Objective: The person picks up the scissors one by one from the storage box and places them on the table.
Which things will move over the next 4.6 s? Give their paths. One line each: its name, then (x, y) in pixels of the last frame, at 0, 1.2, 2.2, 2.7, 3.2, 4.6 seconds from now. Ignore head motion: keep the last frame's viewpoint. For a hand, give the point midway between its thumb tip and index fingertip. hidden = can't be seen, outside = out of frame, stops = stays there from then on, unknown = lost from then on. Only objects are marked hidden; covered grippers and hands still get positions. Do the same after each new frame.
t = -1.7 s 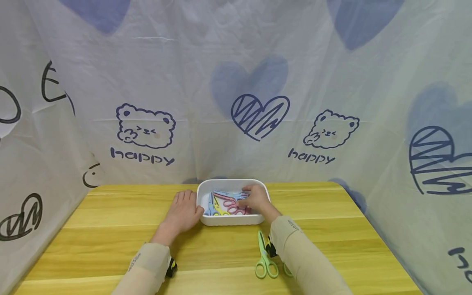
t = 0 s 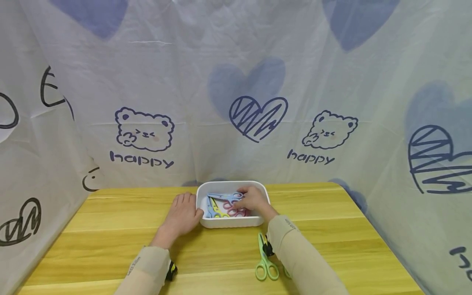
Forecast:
blue scissors: (229, 197) (235, 188) (252, 195) (252, 210) (250, 230) (241, 246)
right hand: (233, 197) (239, 188) (255, 196) (259, 212) (256, 229) (248, 249)

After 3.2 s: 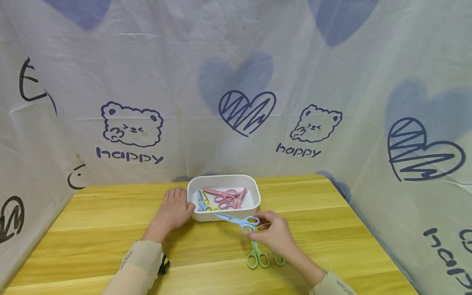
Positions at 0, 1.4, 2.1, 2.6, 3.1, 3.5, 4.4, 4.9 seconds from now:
blue scissors: (240, 221) (232, 238) (232, 238) (231, 238) (230, 245) (230, 247) stops
right hand: (247, 221) (239, 240) (232, 233) (228, 239) (227, 242) (227, 245) (247, 245) (248, 244)

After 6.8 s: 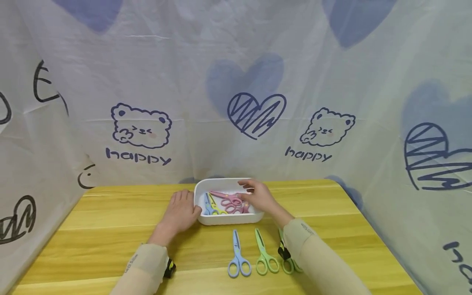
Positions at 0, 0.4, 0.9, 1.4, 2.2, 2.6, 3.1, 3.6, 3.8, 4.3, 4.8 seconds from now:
pink scissors: (228, 197) (228, 197) (228, 197) (227, 197) (228, 199) (229, 199) (227, 198) (227, 192) (228, 190) (232, 186) (234, 189)
right hand: (237, 187) (233, 185) (232, 192) (230, 195) (229, 198) (230, 198) (228, 197) (228, 191) (228, 189) (231, 186) (233, 189)

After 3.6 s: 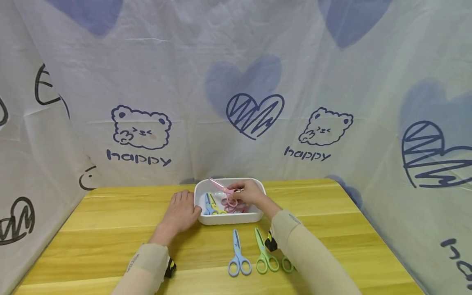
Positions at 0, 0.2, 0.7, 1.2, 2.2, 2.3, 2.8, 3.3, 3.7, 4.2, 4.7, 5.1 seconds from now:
pink scissors: (227, 192) (228, 189) (231, 186) (233, 188) (225, 212) (223, 216) (217, 232) (212, 243) (211, 247) (211, 251) stops
right hand: (228, 191) (228, 189) (231, 186) (232, 189) (225, 211) (223, 214) (216, 228) (211, 239) stops

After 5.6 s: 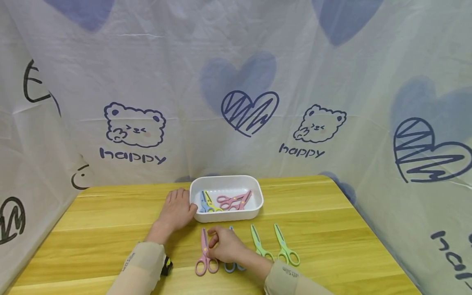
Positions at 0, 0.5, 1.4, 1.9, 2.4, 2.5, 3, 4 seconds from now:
right hand: (208, 239) (208, 239) (232, 195) (253, 184) (258, 186) stops

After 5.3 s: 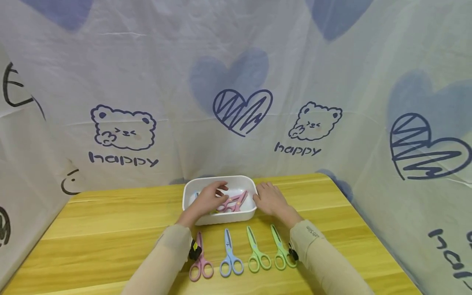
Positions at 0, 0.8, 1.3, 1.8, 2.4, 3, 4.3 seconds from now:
pink scissors: (238, 204) (238, 204) (239, 203) (238, 203) (237, 203) (237, 201) (227, 192)
left hand: (227, 188) (236, 198) (237, 200) (236, 198) (235, 197) (235, 196) (225, 186)

